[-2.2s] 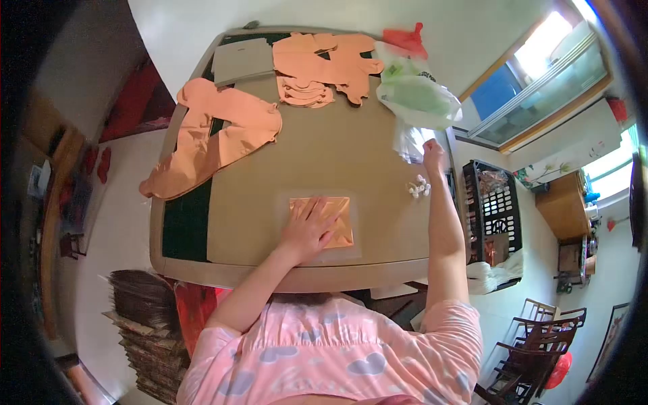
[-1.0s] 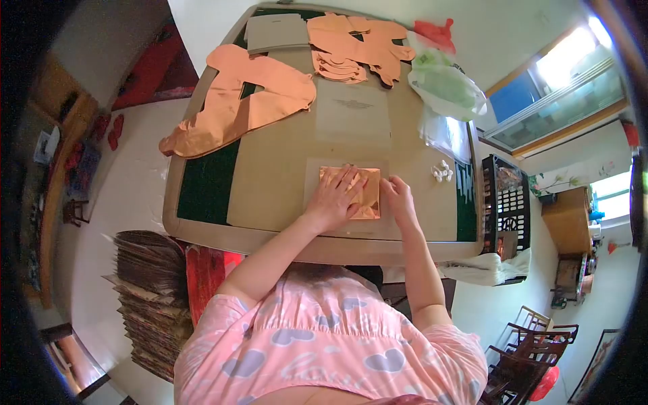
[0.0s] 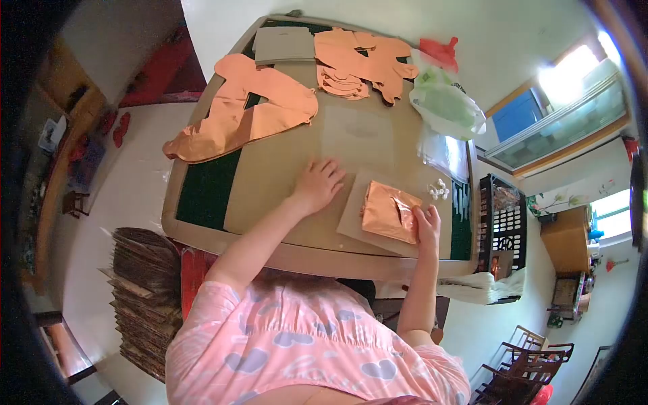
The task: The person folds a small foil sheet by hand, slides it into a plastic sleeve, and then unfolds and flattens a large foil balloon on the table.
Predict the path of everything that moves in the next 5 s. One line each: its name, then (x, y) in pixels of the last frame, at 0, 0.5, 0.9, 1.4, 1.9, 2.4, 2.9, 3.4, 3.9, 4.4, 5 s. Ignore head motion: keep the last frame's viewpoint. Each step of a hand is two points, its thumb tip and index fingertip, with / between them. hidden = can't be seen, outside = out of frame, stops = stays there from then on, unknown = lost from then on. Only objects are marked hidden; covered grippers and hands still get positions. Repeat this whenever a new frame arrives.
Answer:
small folded copper foil: (391, 212) (396, 224) (362, 207) (356, 207) (352, 207) (352, 208) (345, 188) (349, 181) (356, 185) stops
grey backing card: (381, 213) (386, 224) (355, 211) (349, 211) (347, 211) (345, 212) (336, 187) (340, 179) (348, 178) stops
clear plastic sleeve with printed text: (358, 136) (352, 155) (351, 157) (346, 158) (346, 161) (346, 162) (343, 161) (348, 164) (354, 168) (356, 164) (357, 163)
left hand: (338, 185)/(340, 171) (344, 179)/(343, 173) (344, 172)/(346, 165) (341, 178)/(341, 172) (334, 186)/(335, 181) (336, 187)/(337, 179) (295, 170)/(325, 161) (331, 183)/(336, 176) (329, 180)/(334, 174) (331, 171)/(327, 162) (337, 171)/(333, 165)
right hand: (416, 207)/(420, 208) (421, 216)/(425, 217) (385, 199)/(400, 184) (376, 201)/(400, 180) (377, 196)/(400, 177) (377, 241)/(369, 212) (355, 223)/(345, 199) (357, 218)/(348, 194) (363, 216)/(353, 196) (366, 209)/(359, 195) (366, 207)/(359, 196)

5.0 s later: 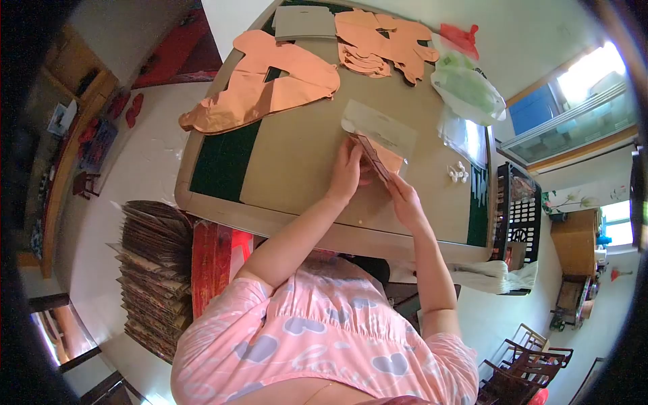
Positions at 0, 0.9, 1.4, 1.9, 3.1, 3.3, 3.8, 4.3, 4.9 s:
small folded copper foil: (382, 158) (375, 148) (371, 157) (369, 160) (375, 164) (376, 164) (372, 166) stops
grey backing card: (374, 150) (369, 147) (365, 155) (363, 159) (368, 166) stops
clear plastic sleeve with printed text: (380, 138) (372, 148) (366, 157) (364, 161) (370, 166) stops
left hand: (360, 144)/(355, 139) (370, 177)/(377, 183) (358, 218)/(363, 201) (359, 222)/(364, 205) (356, 168)/(359, 154) (353, 168)/(357, 154) (356, 171)/(358, 152) (359, 182)/(358, 154) (359, 180)/(359, 153)
right hand: (388, 182)/(381, 171) (380, 177)/(381, 173) (369, 202)/(370, 193) (389, 209)/(385, 190) (394, 210)/(387, 190) (386, 207)/(382, 186) (386, 207)/(381, 187) (388, 211)/(383, 197) (472, 196)/(474, 199)

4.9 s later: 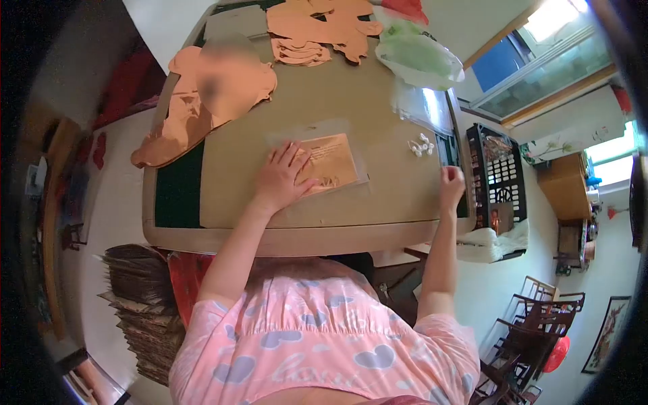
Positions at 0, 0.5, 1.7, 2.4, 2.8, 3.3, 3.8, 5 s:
thin white plastic straw: (447, 155) (377, 185) (364, 171) (361, 167) (355, 164) hidden hidden hidden
left hand: (312, 179)/(306, 150) (312, 180)/(306, 152) (343, 177)/(349, 153) (345, 177)/(341, 147) (345, 179)/(343, 148) (350, 181)/(349, 169) (361, 201)/(360, 197) (123, 182)/(114, 185)
right hand: (442, 168)/(445, 170) (389, 193)/(392, 193) (368, 196)/(363, 184) (363, 184)/(368, 177) (366, 171)/(363, 159) (371, 168)/(371, 173) (366, 184)/(368, 184) (361, 185)/(364, 188)

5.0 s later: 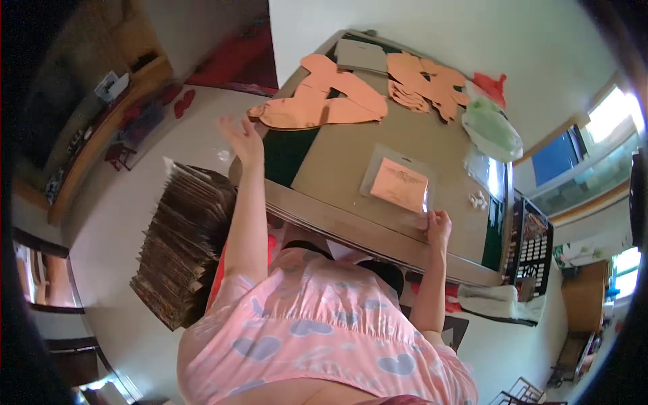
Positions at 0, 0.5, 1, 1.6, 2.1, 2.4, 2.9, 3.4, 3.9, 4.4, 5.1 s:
left hand: (247, 117)/(233, 116) (299, 131)/(295, 126) (365, 220)/(365, 199) (366, 199)/(363, 196) (366, 198)/(365, 194) (395, 193)/(388, 192) (391, 216)/(395, 211) (388, 221)/(392, 214) (389, 220)/(392, 213) (389, 220)/(391, 214) (368, 230)/(374, 214)
right hand: (428, 210)/(429, 214) (429, 218)/(428, 210) (423, 221)/(425, 218) (422, 213)/(426, 215) (425, 218)/(427, 217) (425, 218)/(427, 217) (426, 228)/(425, 220) (398, 226)/(399, 222) (400, 227)/(399, 223) (389, 266)/(387, 264) (424, 235)/(422, 220)

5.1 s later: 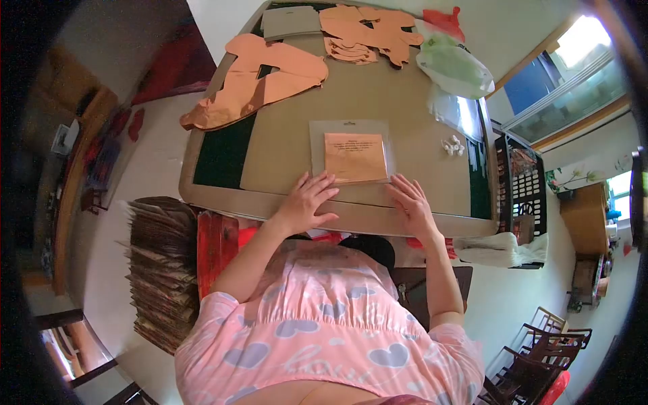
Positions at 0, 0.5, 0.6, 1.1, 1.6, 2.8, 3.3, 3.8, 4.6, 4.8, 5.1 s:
small folded copper foil: (355, 157) (352, 151) (351, 151) (352, 158) (352, 157) (353, 160) (259, 122) (143, 218) hidden hidden hidden
grey backing card: (351, 153) (349, 147) (348, 147) (350, 153) (349, 152) (351, 154) (262, 114) (137, 211) hidden hidden hidden
clear plastic sleeve with printed text: (352, 153) (350, 147) (349, 147) (351, 153) (350, 152) (351, 152) (263, 113) (135, 210) hidden hidden hidden
left hand: (332, 212)/(334, 193) (325, 195)/(323, 185) (326, 196)/(325, 184) (326, 178)/(323, 177) (325, 177)/(325, 172) (310, 197)/(304, 184) (168, 219)/(161, 211) (167, 256)/(162, 251) (195, 171)/(187, 165) (192, 146)/(189, 148) (155, 128)/(155, 131)
right hand: (397, 202)/(390, 186) (386, 202)/(383, 189) (389, 196)/(383, 183) (387, 177)/(387, 173) (386, 173)/(391, 160) (369, 121)/(369, 120) (288, 111)/(281, 98) (140, 202)/(137, 194) (269, 103)/(265, 96) (332, 110)/(326, 106) (339, 112)/(331, 110)

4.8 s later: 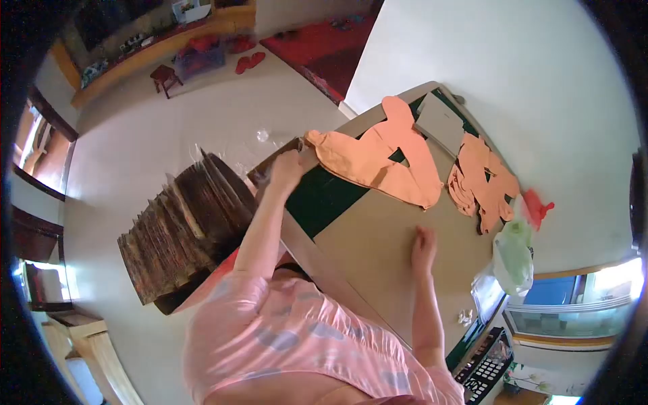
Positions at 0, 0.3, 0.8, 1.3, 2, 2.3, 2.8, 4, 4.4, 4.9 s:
large copper foil balloon: (386, 159) (386, 159) (386, 159) (386, 159) (386, 159) (388, 157) (386, 149) (388, 157) (387, 155) (374, 132)
left hand: (300, 162)/(296, 160) (279, 108)/(276, 109) (273, 121)/(272, 126) (299, 149)/(298, 147) (367, 149)/(369, 144) (414, 204)/(419, 200) (404, 151)/(403, 152) (422, 203)/(425, 198) (424, 195)/(417, 194) (360, 93)/(360, 88)
right hand: (419, 237)/(418, 230) (422, 243)/(419, 238) (423, 243)/(419, 239) (422, 244)/(418, 239) (422, 242)/(420, 239) (425, 240)/(424, 235) (429, 206)/(430, 197) (439, 207)/(444, 194) (435, 206)/(440, 193) (428, 208)/(428, 196)

